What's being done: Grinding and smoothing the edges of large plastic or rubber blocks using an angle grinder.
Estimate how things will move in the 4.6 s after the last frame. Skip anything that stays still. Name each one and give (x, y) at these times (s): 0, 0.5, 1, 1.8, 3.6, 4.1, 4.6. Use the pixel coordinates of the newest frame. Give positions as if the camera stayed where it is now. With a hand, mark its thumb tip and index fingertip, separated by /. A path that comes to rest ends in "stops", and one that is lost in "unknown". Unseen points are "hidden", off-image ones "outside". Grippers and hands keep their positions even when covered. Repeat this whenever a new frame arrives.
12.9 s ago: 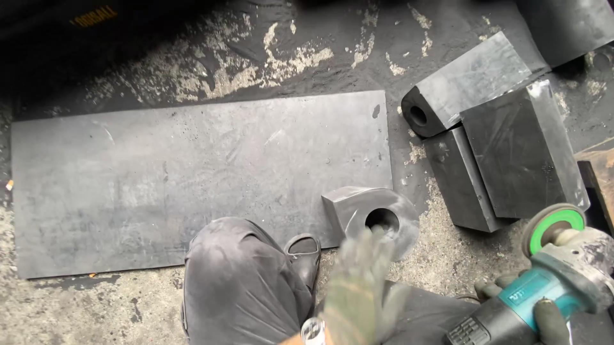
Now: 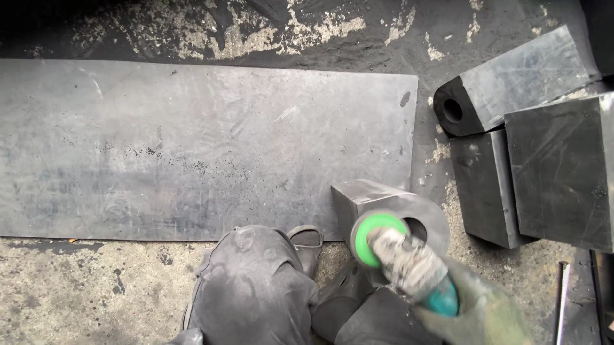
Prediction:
teal angle grinder with green disc: (427, 283) (430, 271) outside outside hidden hidden (403, 304)
dark rounded rubber block with hole: (384, 213) (384, 213) (384, 213) (367, 211) (346, 150) (303, 157) (340, 169)
right hand: (417, 311)/(437, 254) (419, 304)/(441, 249) (599, 328)/(603, 291) outside unknown

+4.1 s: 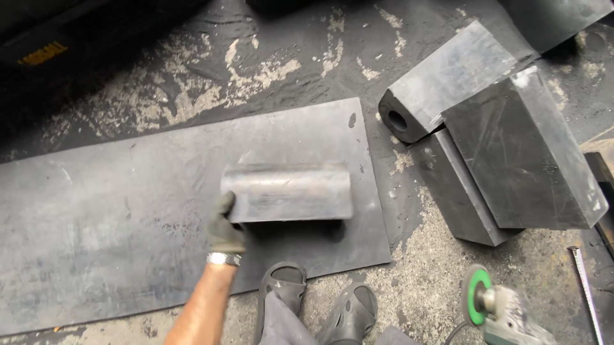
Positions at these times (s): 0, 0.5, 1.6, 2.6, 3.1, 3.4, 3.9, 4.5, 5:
teal angle grinder with green disc: hidden (388, 319) (304, 333) (311, 331) (386, 291) (360, 300) (416, 270) (436, 267) (426, 267)
dark rounded rubber block with hole: (287, 195) (322, 198) (336, 206) (337, 207) (335, 211) (333, 211) (326, 214) (320, 214) (309, 174)
left hand: (229, 194)/(235, 188) (263, 229)/(272, 222) (263, 235)/(267, 237) (261, 238)/(267, 240) (262, 237)/(268, 237) (262, 237)/(268, 237) (260, 234)/(268, 229) (257, 234)/(265, 234) (238, 192)/(251, 189)

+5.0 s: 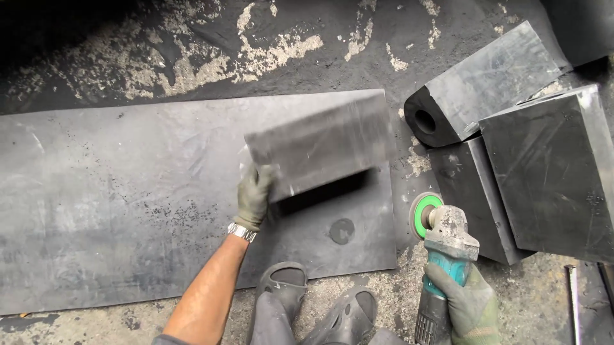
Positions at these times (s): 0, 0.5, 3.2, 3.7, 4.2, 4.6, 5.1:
teal angle grinder with green disc: (448, 262) (457, 256) hidden (392, 299) (373, 304) (420, 285) (464, 276)
dark rounded rubber block with hole: (321, 149) (316, 187) (329, 209) (327, 209) (327, 209) (324, 206) (323, 205)
left hand: (257, 161)/(267, 160) (299, 232)/(331, 253) (267, 228)/(261, 239) (266, 228)/(260, 238) (264, 225)/(256, 238) (263, 223)/(255, 235) (261, 220)/(254, 234)

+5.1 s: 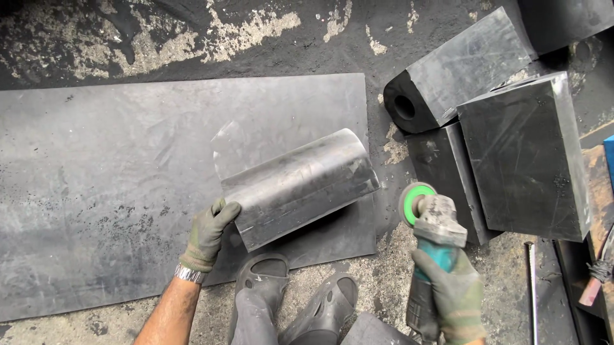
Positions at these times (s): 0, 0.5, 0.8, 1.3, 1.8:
teal angle grinder with green disc: (437, 251) (388, 256) (386, 256) (434, 250) (543, 325)
dark rounded rubber block with hole: (300, 189) (297, 185) (299, 186) (297, 188) (308, 212)
left hand: (235, 205)/(228, 220) (233, 203)/(231, 212) (234, 203)/(231, 215) (237, 205)/(246, 202) (339, 251)/(302, 231)
right hand: (414, 254)/(426, 249) (365, 265)/(393, 245) (363, 267)/(392, 248) (412, 256)/(422, 247) (485, 313)/(497, 281)

